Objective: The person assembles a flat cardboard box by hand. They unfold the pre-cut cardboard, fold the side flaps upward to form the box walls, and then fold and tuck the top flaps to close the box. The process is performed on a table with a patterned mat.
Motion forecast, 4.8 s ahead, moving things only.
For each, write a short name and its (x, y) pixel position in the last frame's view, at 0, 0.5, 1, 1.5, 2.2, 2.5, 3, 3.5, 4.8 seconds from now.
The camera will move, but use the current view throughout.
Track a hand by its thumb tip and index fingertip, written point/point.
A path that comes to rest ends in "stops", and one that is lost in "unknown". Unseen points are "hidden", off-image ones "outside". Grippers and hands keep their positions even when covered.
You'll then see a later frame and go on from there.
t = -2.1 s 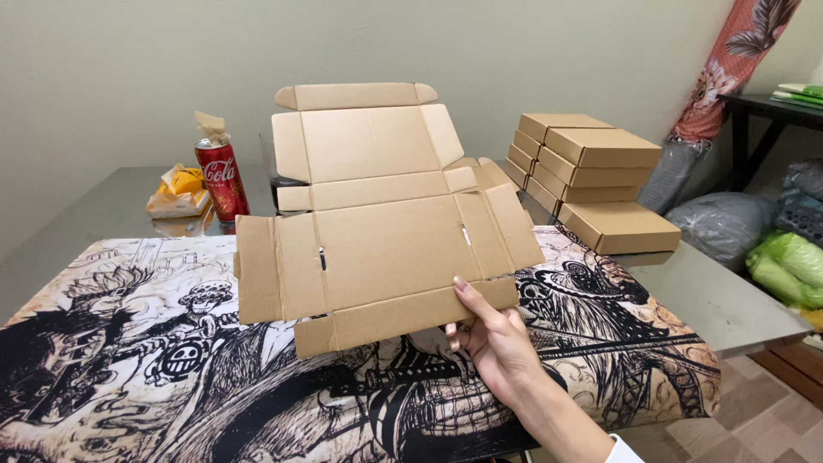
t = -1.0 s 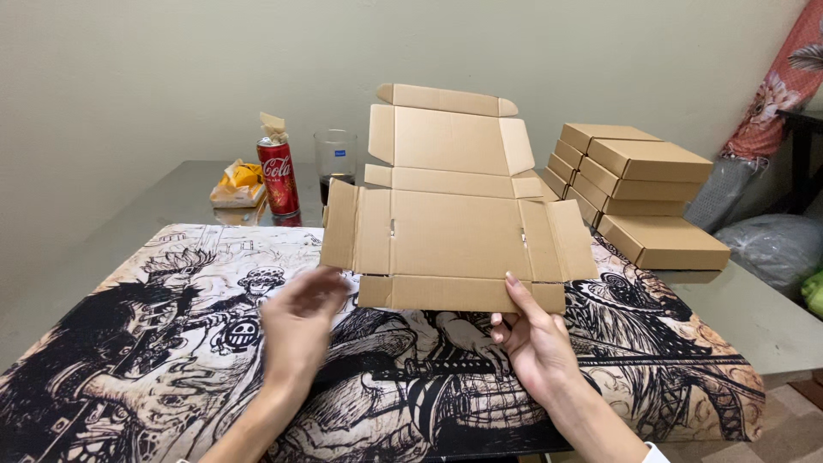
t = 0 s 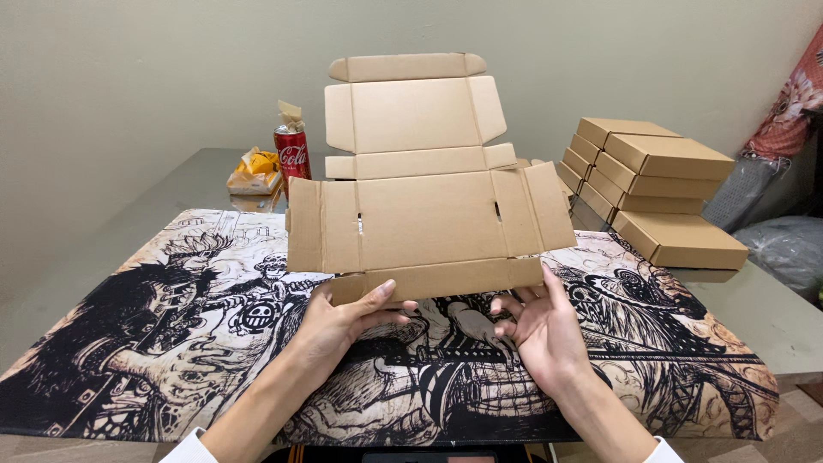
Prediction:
brown die-cut cardboard box: (424, 186) (427, 184) (451, 193) (425, 208) (415, 207) (418, 205) (424, 204) (427, 205) (432, 207)
left hand: (392, 287)/(384, 282) (398, 295)/(394, 282) (388, 287)/(415, 270) (404, 304)/(416, 346) (386, 290)/(405, 287) (389, 293)/(410, 299) (391, 294)/(418, 299) (389, 297)/(413, 304) (393, 301)/(421, 311)
right hand: (545, 265)/(514, 264) (510, 279)/(505, 269) (523, 273)/(517, 268) (509, 278)/(501, 279) (508, 281)/(507, 246) (501, 275)/(496, 251) (500, 276)/(502, 256) (509, 277)/(529, 251) (495, 290)/(514, 258)

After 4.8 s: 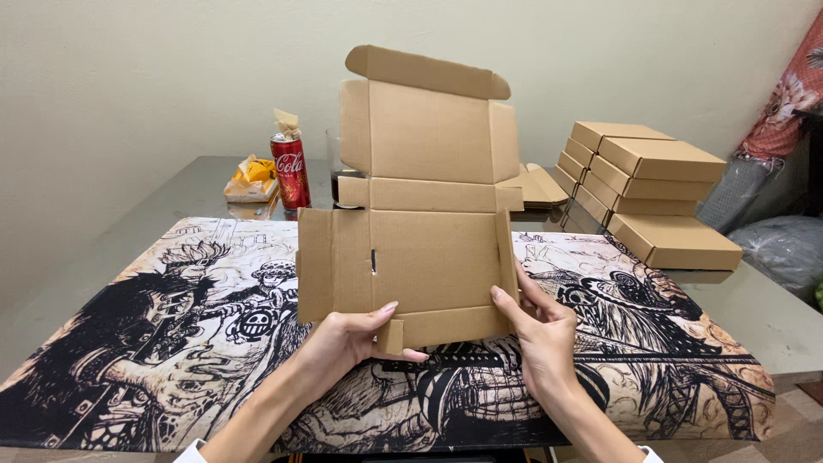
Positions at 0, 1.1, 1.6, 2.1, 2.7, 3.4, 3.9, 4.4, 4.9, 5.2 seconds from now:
brown die-cut cardboard box: (432, 212) (436, 218) (427, 216) (424, 216) (447, 223) (441, 222) (435, 223) (429, 223) (430, 223) (427, 229)
left hand: (393, 307)/(422, 317) (390, 309)/(412, 324) (387, 304)/(410, 315) (384, 301)/(404, 310) (371, 278)/(373, 271) (389, 282)/(373, 245) (385, 292)/(360, 249) (368, 292)/(354, 249) (374, 279)/(365, 249) (385, 290)/(357, 252)
right hand: (496, 295)/(514, 263) (498, 290)/(502, 263) (512, 280)/(510, 259) (508, 277)/(514, 254) (542, 272)/(533, 275) (536, 269)/(536, 277) (535, 269)/(535, 277) (525, 272)/(531, 280) (526, 272)/(520, 272) (526, 272)/(533, 283)

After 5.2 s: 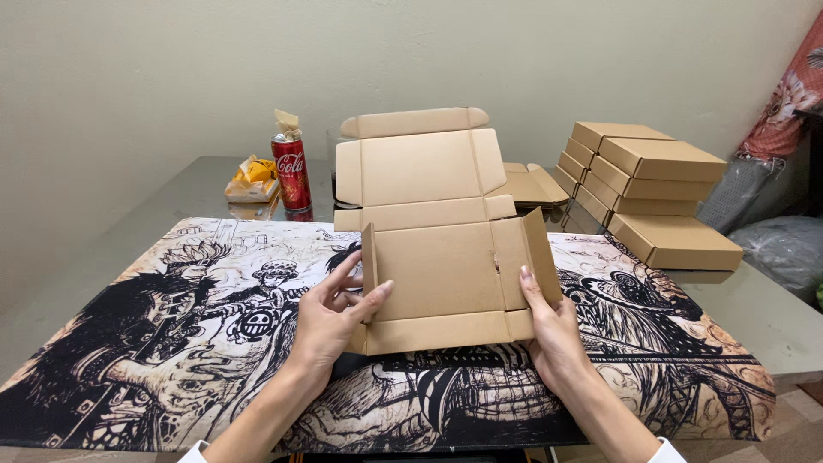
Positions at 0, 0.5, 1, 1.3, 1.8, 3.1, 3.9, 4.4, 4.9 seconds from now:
brown die-cut cardboard box: (427, 229) (424, 229) (414, 230) (433, 238) (435, 254) (439, 266) (438, 266) (441, 273) (441, 274)
left hand: (384, 290)/(357, 252) (368, 282)/(370, 270) (360, 284)/(358, 269) (374, 290)/(373, 274) (374, 286)/(378, 276) (377, 292)/(379, 282) (375, 295)/(376, 283) (376, 307)/(374, 252) (373, 292)/(372, 254)
right hand: (525, 271)/(532, 282) (524, 271)/(514, 271) (576, 253)/(525, 260) (539, 268)/(517, 267) (520, 286)/(509, 271) (518, 286)/(508, 246) (522, 280)/(517, 249) (525, 285)/(528, 244) (529, 282)/(526, 247)

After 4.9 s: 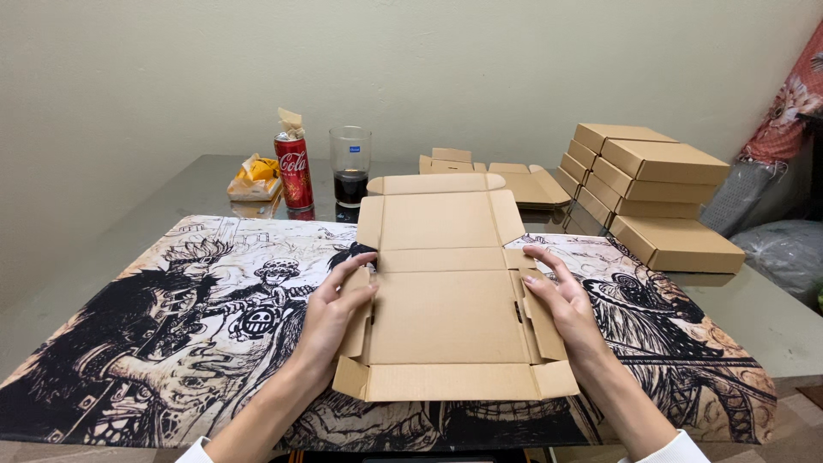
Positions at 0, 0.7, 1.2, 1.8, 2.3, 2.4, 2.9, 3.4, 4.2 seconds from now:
brown die-cut cardboard box: (444, 274) (440, 291) (441, 297) (444, 306) (441, 309) (440, 309) (443, 307) (440, 308) (439, 319)
left hand: (376, 291)/(376, 254) (372, 282)/(373, 290) (375, 282)/(374, 292) (382, 287)/(380, 298) (380, 289)/(383, 291) (379, 289)/(384, 290) (385, 285)/(382, 295) (375, 295)/(356, 259) (385, 285)/(375, 264)
right hand: (531, 282)/(529, 247) (535, 273)/(527, 262) (537, 265)/(523, 242) (528, 273)/(503, 249) (518, 285)/(498, 261) (513, 287)/(495, 259) (516, 278)/(509, 237) (530, 276)/(513, 248) (524, 279)/(507, 255)

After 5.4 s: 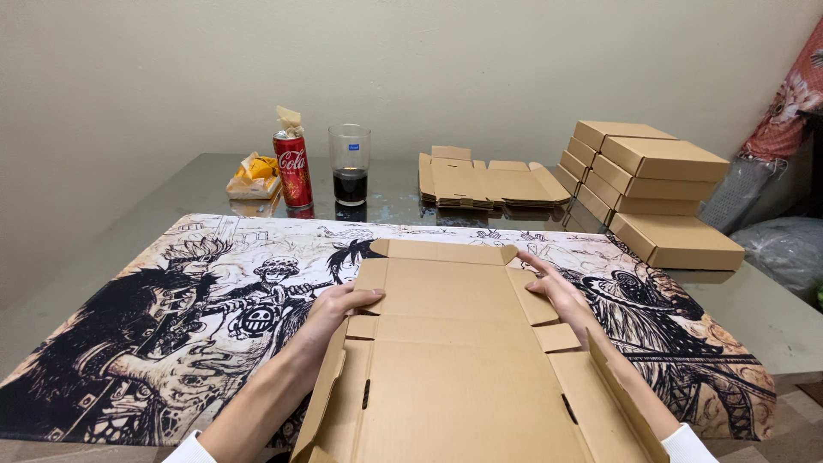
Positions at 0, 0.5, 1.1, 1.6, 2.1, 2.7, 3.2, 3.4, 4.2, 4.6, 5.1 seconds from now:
left hand: (377, 293)/(381, 284) (373, 292)/(379, 282) (379, 298)/(372, 301) (372, 296)/(376, 261) (373, 299)/(382, 264) (372, 301)/(376, 280) (372, 304)/(379, 274) (372, 303)/(379, 273) (370, 302)/(377, 267) (363, 304)/(367, 273) (363, 299)/(363, 270)
right hand: (537, 280)/(523, 245) (527, 288)/(503, 258) (526, 288)/(508, 262) (517, 291)/(498, 265) (516, 288)/(501, 268) (511, 288)/(499, 269) (508, 294)/(494, 284) (519, 292)/(508, 281) (524, 290)/(513, 278) (531, 274)/(513, 268) (577, 252)/(553, 247)

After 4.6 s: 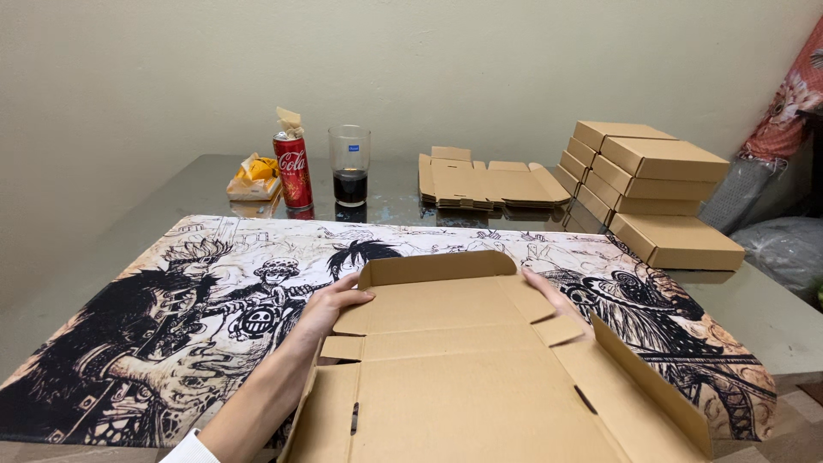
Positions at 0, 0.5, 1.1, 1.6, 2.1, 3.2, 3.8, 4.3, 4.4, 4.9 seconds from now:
brown die-cut cardboard box: (453, 354) (453, 346) (447, 320) (435, 312) (467, 329) (401, 270) (427, 265) (459, 281) stops
left hand: (363, 305)/(366, 274) (363, 300)/(363, 272) (344, 284)/(329, 253) (349, 273)/(351, 275) (408, 332)/(426, 288) (359, 285)/(333, 292) (386, 293)/(377, 257) (407, 326)/(420, 280) (405, 325)/(419, 278) (405, 333)/(416, 267)
right hand: (531, 274)/(513, 269) (577, 253)/(553, 248) (600, 232)/(574, 224) (469, 335)/(452, 302) (470, 333)/(457, 321) (498, 296)/(507, 261) (477, 294)/(489, 257) (506, 291)/(485, 287) (517, 280)/(490, 265) (515, 281)/(507, 261)

